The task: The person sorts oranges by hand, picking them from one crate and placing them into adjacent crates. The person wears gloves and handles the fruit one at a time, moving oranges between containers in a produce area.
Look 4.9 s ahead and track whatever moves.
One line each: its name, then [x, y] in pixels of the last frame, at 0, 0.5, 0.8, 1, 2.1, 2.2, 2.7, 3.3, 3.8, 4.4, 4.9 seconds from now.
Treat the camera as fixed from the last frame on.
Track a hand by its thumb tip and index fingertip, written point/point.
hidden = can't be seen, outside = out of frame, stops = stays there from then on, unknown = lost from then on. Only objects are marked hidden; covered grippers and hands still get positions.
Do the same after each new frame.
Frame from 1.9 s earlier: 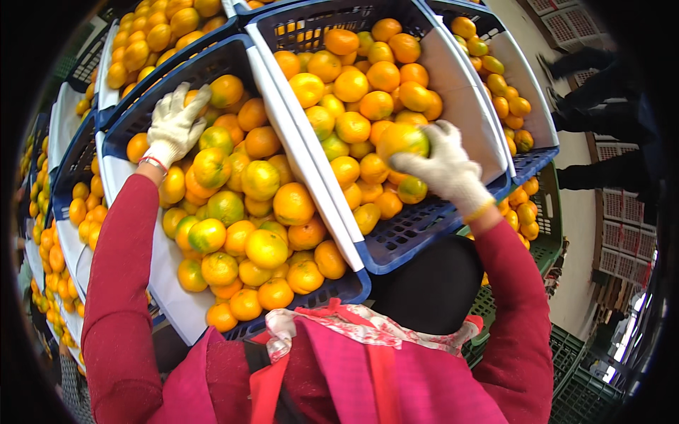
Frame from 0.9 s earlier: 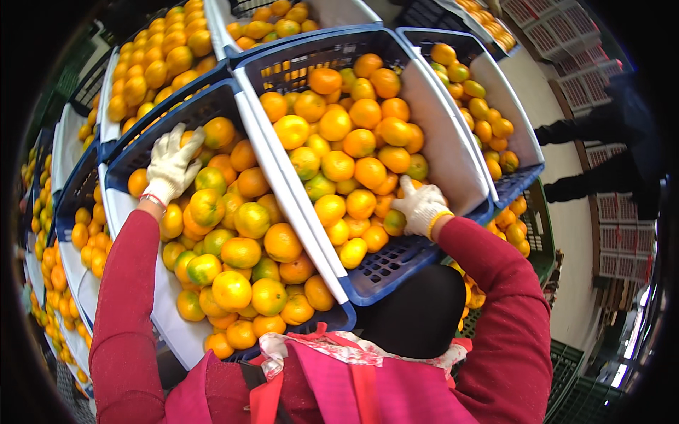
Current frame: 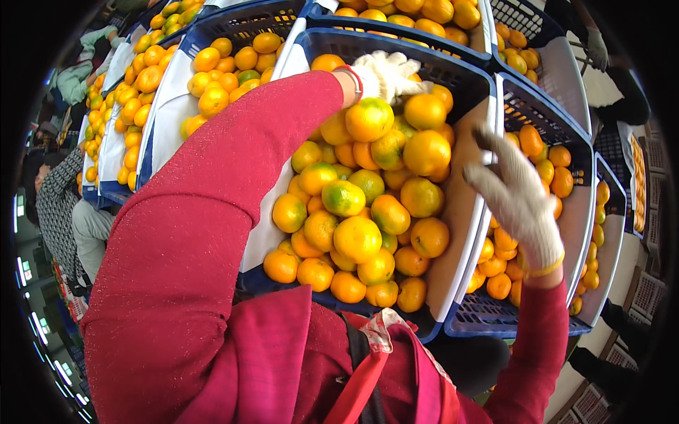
green-tinged orange: hidden hidden hidden hidden hidden hidden hidden hidden hidden [436, 152] [427, 137]
left hand: [403, 95]/[431, 90] [406, 78]/[426, 69] [310, 110]/[333, 83] [255, 249]/[277, 223] [282, 81]/[279, 59] [281, 74]/[279, 55] [361, 109]/[354, 91] [360, 94]/[359, 85] [293, 63]/[294, 40] [356, 152]/[357, 132] [375, 115]/[366, 89]
right hand: [470, 176]/[481, 130] [445, 285]/[458, 251] [430, 281]/[441, 250] [431, 266]/[443, 232] [362, 86]/[387, 72] [378, 94]/[403, 85] [385, 108]/[405, 91] [402, 155]/[413, 119] [417, 97]/[440, 87] [424, 166]/[446, 129] [406, 149]/[438, 109]

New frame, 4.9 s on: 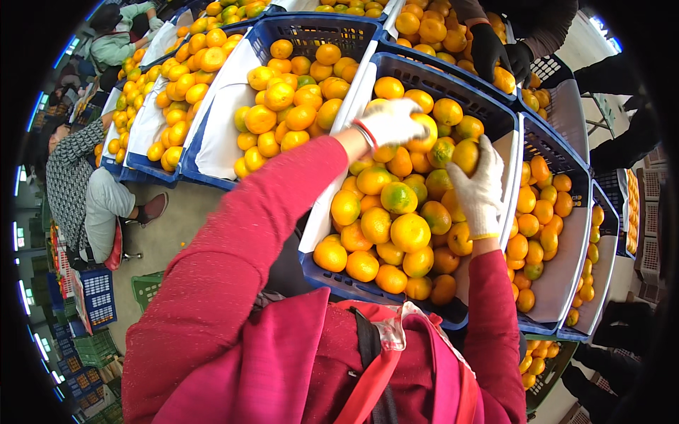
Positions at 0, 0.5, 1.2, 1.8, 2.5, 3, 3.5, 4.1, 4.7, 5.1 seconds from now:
green-tinged orange: [465, 157] [444, 147] [422, 126] hidden hidden hidden hidden hidden hidden hidden
green-patched orange: [435, 217] [435, 217] [435, 217] [435, 217] [434, 214] [456, 133] [454, 132] hidden hidden hidden
left hand: [425, 134]/[415, 112] [413, 126]/[407, 110] [380, 153]/[378, 147] [428, 140]/[432, 119] [442, 141]/[438, 132] [445, 165]/[440, 150] [444, 168]/[435, 153] [476, 135]/[484, 134] [475, 131]/[488, 129] [431, 124]/[434, 115]
right hand: [447, 165]/[475, 135] [443, 144]/[457, 133] [417, 142]/[428, 113] [458, 158]/[481, 134] [438, 233]/[442, 200] [466, 151]/[472, 126] [451, 143]/[469, 124] [478, 165]/[492, 153] [465, 155]/[481, 146] [446, 224]/[442, 192]

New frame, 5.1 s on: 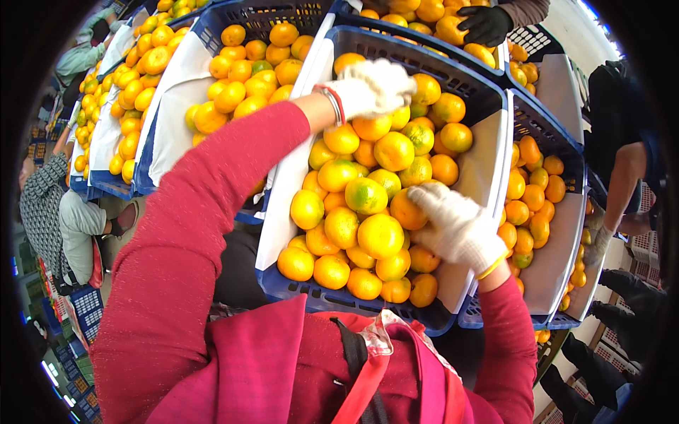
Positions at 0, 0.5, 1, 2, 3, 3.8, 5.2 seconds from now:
large yellow orange: [380, 235] [380, 235] [380, 235] [380, 235] [380, 235] [380, 235] [412, 223]
ripe orange: [408, 209] [440, 118] [432, 116] stops
left hand: [404, 104]/[408, 93] [417, 149]/[408, 131] [417, 157]/[406, 142] [421, 139]/[405, 123] [363, 200]/[361, 189] [335, 134]/[341, 107] [383, 178]/[380, 149]
right hand: [424, 221]/[418, 185] [433, 134]/[457, 109] [424, 124]/[445, 119] [430, 116]/[453, 101] [438, 235]/[445, 188] [364, 194]/[381, 153] [412, 212]/[431, 180]

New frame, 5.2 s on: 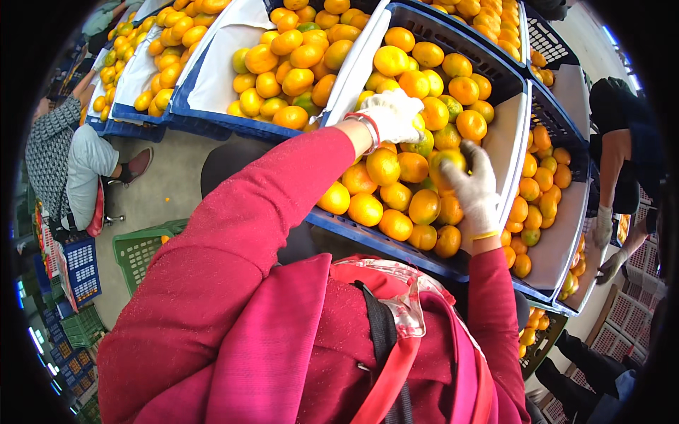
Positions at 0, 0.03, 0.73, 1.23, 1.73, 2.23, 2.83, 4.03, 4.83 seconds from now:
yellow orange: hidden hidden [485, 153] [527, 161] [526, 143] [536, 178] [533, 170] hidden hidden
left hand: [418, 134]/[417, 111] [419, 134]/[417, 112] [445, 173]/[449, 146] [469, 156]/[454, 154] [459, 179]/[449, 166] [471, 147]/[484, 127] [471, 140]/[479, 119] [410, 142]/[419, 110] [396, 85]/[389, 73]
right hand: [444, 165]/[460, 142] [449, 156]/[465, 137] [478, 164]/[501, 140] [520, 165]/[535, 156] [522, 147]/[536, 138] [535, 182]/[547, 175] [530, 179]/[540, 166] [438, 117]/[441, 101] [431, 81]/[436, 74]

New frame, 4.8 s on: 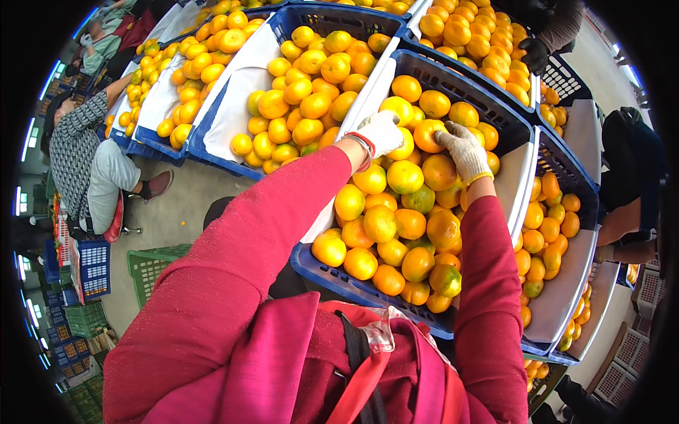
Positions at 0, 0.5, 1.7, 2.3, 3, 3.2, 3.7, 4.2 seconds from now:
bright orange: [429, 135] [426, 137] hidden [461, 132] [442, 135] [442, 135] hidden hidden
golden orange: hidden hidden hidden [380, 225] [380, 225] [380, 225] [378, 218] [384, 207]
left hand: [400, 137]/[395, 123] [403, 138]/[394, 123] [405, 160]/[385, 126] [416, 169]/[411, 146] [407, 189]/[412, 176] [410, 197]/[422, 171] [380, 160]/[383, 136] [360, 200]/[358, 179]
right hand: [436, 132]/[443, 123] [433, 133]/[441, 125] [431, 132]/[443, 125] [460, 139]/[477, 116] [435, 139]/[453, 121] [438, 136]/[452, 122] [373, 233]/[389, 197] [431, 222]/[447, 201]

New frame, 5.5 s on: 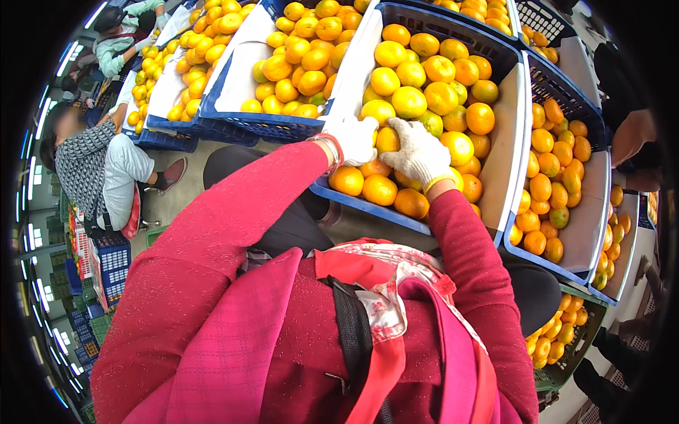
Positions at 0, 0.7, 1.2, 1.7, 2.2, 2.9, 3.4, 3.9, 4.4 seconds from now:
left hand: [370, 148]/[367, 132] [367, 156]/[362, 130] [372, 156]/[362, 140] [420, 145]/[428, 119] [401, 111]/[399, 85] [409, 139]/[397, 100] [440, 162]/[439, 141] [436, 162]/[437, 140] [383, 72]/[379, 66]
right hand: [385, 156]/[393, 124] [380, 148]/[392, 122] [381, 142]/[393, 127] [452, 142]/[473, 126] [414, 145]/[418, 135] [420, 172]/[423, 163] [465, 119]/[482, 101] [451, 127]/[472, 118] [538, 159]/[552, 154]

